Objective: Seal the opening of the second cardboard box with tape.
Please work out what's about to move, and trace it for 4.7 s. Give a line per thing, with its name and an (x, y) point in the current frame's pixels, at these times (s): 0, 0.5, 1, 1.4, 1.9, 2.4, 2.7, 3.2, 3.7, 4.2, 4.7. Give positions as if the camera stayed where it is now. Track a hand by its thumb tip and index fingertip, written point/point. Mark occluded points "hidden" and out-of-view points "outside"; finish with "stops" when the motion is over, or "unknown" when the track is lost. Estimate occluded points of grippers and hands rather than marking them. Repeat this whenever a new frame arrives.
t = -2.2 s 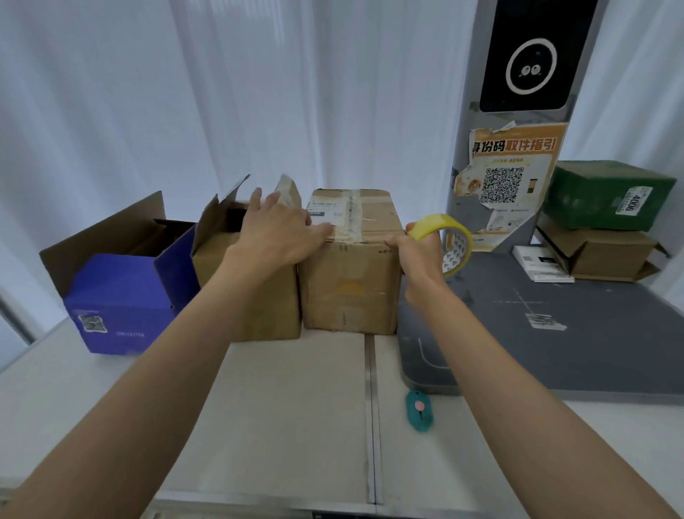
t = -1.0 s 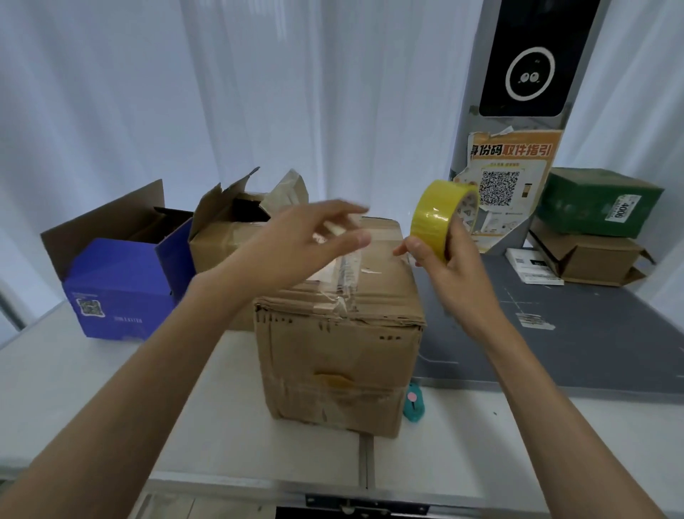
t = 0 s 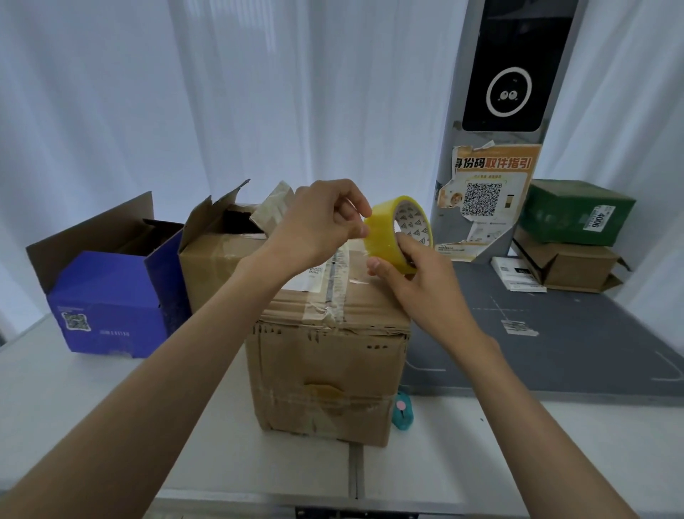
yellow tape roll: (399, 234) (395, 237) (370, 230) (360, 224) (367, 210) (424, 242) (443, 264) (438, 277) stops
left hand: (362, 229)/(364, 216) (343, 196)/(354, 191) (315, 199)/(319, 200) (311, 211)/(314, 211) (306, 198)/(307, 200) (324, 219)/(319, 228) (327, 228)/(320, 236) (329, 241)/(317, 244) (327, 240)/(319, 251) (330, 236)/(324, 246) (328, 245)/(319, 249)
right hand: (369, 255)/(377, 262) (366, 251)/(409, 255) (377, 206)/(382, 224) (369, 225)/(379, 237) (379, 198)/(382, 206) (430, 231)/(421, 218) (441, 250)/(426, 235) (439, 260)/(423, 247) (435, 262)/(423, 248) (442, 261)/(425, 245) (441, 266)/(424, 248)

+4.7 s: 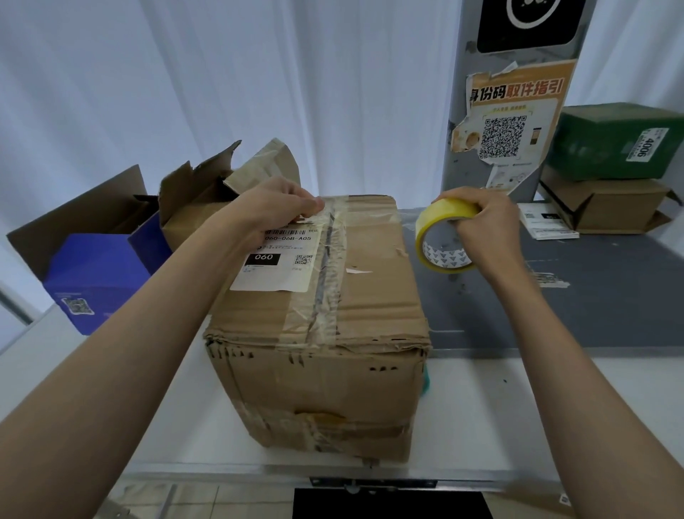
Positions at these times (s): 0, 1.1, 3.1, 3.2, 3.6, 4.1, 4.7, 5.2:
closed brown cardboard box with white label: (321, 332) (327, 336) (378, 316) (362, 319) stops
yellow tape roll: (450, 235) (431, 256) (370, 171) (366, 181) (384, 179) (438, 167) (464, 214) (465, 227)
left hand: (324, 204)/(313, 209) (436, 223)/(381, 197) unknown
right hand: (454, 218)/(434, 199) (425, 269)/(434, 260) (396, 170)/(421, 177) (391, 175)/(411, 184) (408, 160)/(413, 168) (439, 141)/(434, 119) (464, 194)/(454, 173) (465, 211)/(456, 189)

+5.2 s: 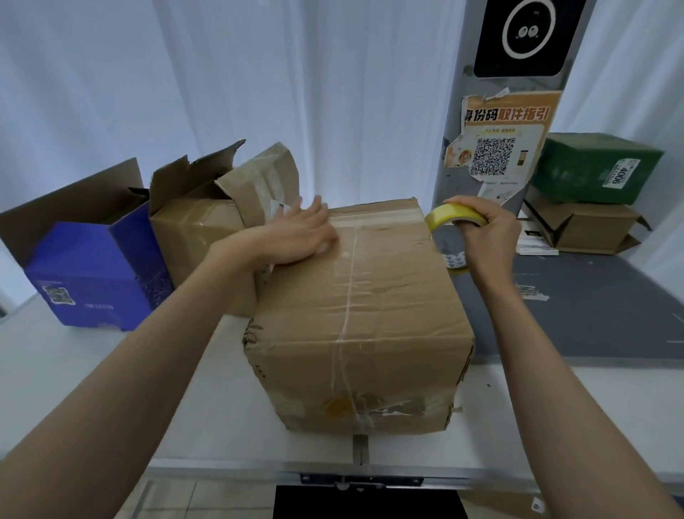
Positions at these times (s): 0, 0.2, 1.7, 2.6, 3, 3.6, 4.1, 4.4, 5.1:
closed brown cardboard box with white label: (358, 321) (358, 321) (394, 277) (422, 302) (421, 298) (400, 298) (417, 297) (412, 300) (410, 302)
yellow tape roll: (457, 238) (459, 239) (438, 105) (401, 167) (476, 161) (470, 153) (490, 161) (487, 163) (514, 181)
left hand: (332, 233)/(332, 219) (436, 239)/(394, 205) (402, 135)/(390, 149) (388, 209)/(374, 194) (371, 215)/(373, 193) (350, 212)/(359, 196) (378, 155)/(378, 180) (393, 157)/(385, 190) (407, 181)/(383, 180)
right hand: (458, 223)/(450, 202) (462, 225)/(453, 204) (449, 128)/(450, 163) (423, 172)/(439, 192) (493, 149)/(496, 138) (460, 168)/(455, 179) (490, 177)/(485, 176) (505, 162)/(499, 162) (532, 168)/(525, 170)

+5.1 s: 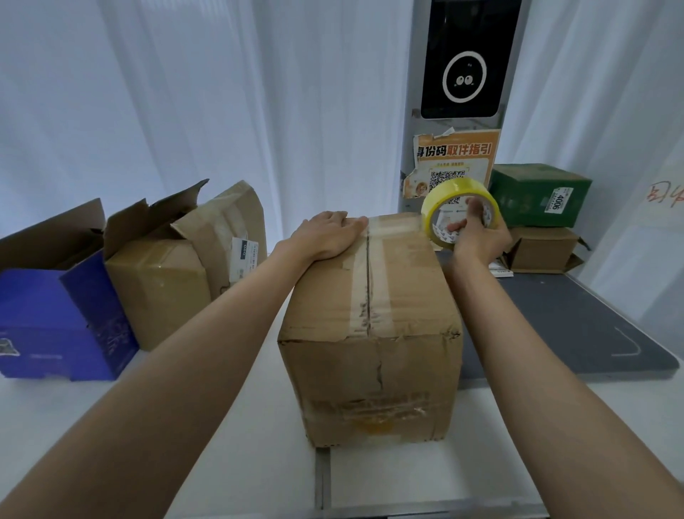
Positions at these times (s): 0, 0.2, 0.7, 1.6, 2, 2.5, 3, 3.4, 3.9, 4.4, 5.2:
closed brown cardboard box with white label: (372, 332) (372, 330) (376, 330) (376, 293) (411, 329) (404, 334) (399, 333) (398, 334) stops
yellow tape roll: (460, 213) (466, 228) (465, 243) (419, 138) (384, 194) (414, 212) (416, 211) (410, 211) (455, 210) (451, 209) (471, 215)
left hand: (363, 216)/(343, 214) (368, 222)/(343, 211) (450, 232)/(401, 211) (391, 159)/(377, 169) (368, 225)/(373, 227) (344, 241)/(339, 219) (380, 250)/(362, 239) (408, 255)/(372, 232) (406, 258)/(371, 225) (417, 257)/(385, 228) (457, 265)/(409, 226)
right hand: (473, 201)/(468, 203) (480, 216)/(474, 220) (459, 253)/(462, 249) (419, 165)/(423, 194) (397, 202)/(429, 212) (431, 200)/(434, 215) (425, 216)/(434, 224) (410, 222)/(429, 220) (477, 197)/(473, 197) (458, 213)/(462, 217) (495, 204)/(484, 209)

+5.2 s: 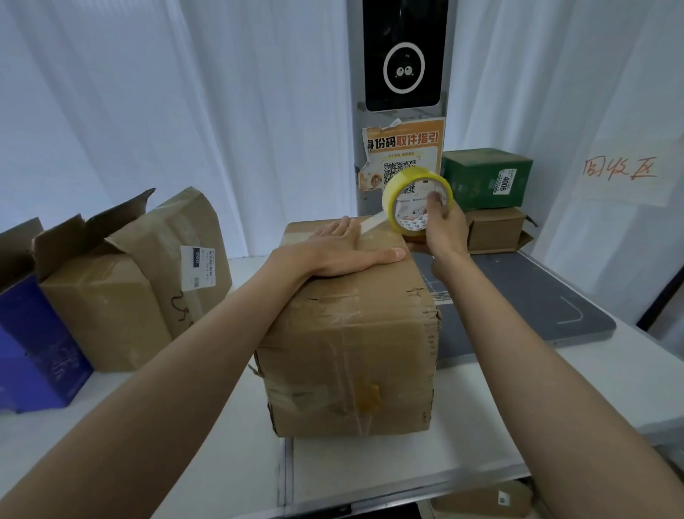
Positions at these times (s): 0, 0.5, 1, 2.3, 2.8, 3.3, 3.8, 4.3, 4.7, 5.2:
closed brown cardboard box with white label: (348, 326) (345, 328) (322, 321) (358, 312) (357, 314) (358, 314) (358, 313) (355, 313) (354, 313) (346, 311)
yellow tape roll: (417, 202) (428, 247) (398, 223) (379, 190) (390, 190) (390, 187) (427, 194) (437, 233) (436, 240) (411, 248)
left hand: (400, 252)/(358, 219) (395, 253)/(356, 223) (360, 227)/(331, 209) (320, 234)/(305, 202) (371, 234)/(341, 181) (369, 233)/(339, 194) (368, 235)/(338, 200) (372, 236)/(356, 205) (375, 236)/(358, 207) (357, 236)/(312, 211)
right hand: (436, 190)/(429, 196) (420, 260)/(419, 266) (387, 237)/(378, 258) (392, 198)/(396, 201) (413, 189)/(412, 189) (414, 182)/(415, 180) (446, 180)/(447, 161) (450, 230)/(451, 221) (437, 261)/(444, 265) (409, 277)/(406, 303)

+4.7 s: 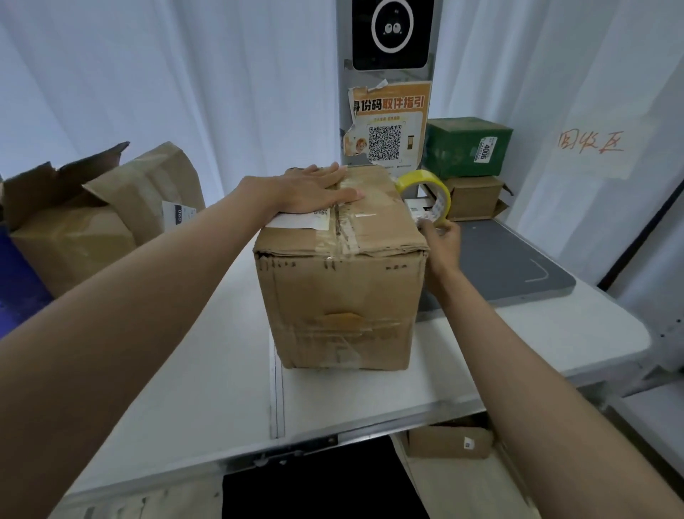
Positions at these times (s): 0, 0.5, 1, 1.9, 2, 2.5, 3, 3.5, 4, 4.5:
closed brown cardboard box with white label: (342, 265) (334, 264) (304, 251) (300, 251) (299, 251) (304, 256) (322, 252) stops
yellow tape roll: (421, 198) (399, 200) (399, 200) (399, 200) (399, 200) (399, 200) (399, 200) (392, 186) stops
small teal box cutter: hidden (319, 359) (319, 359) (314, 364) (318, 363) (422, 265) (395, 166) (401, 156) (396, 155) (390, 163)
left hand: (362, 193)/(345, 167) (345, 192)/(299, 169) (329, 185)/(288, 165) (319, 187)/(288, 171) (319, 187)/(288, 171) (321, 190)/(281, 181) (365, 145)/(337, 147) (392, 169)/(383, 182) (384, 175)/(381, 176) (377, 172)/(379, 173)
right hand: (420, 222)/(426, 226) (394, 235)/(391, 258) (370, 337)/(371, 346) (320, 363)/(309, 353) (328, 365)/(315, 355) (403, 251)/(409, 273) (402, 150)/(394, 156) (406, 158)/(385, 141) (392, 155)/(395, 138) (386, 166)/(383, 159)

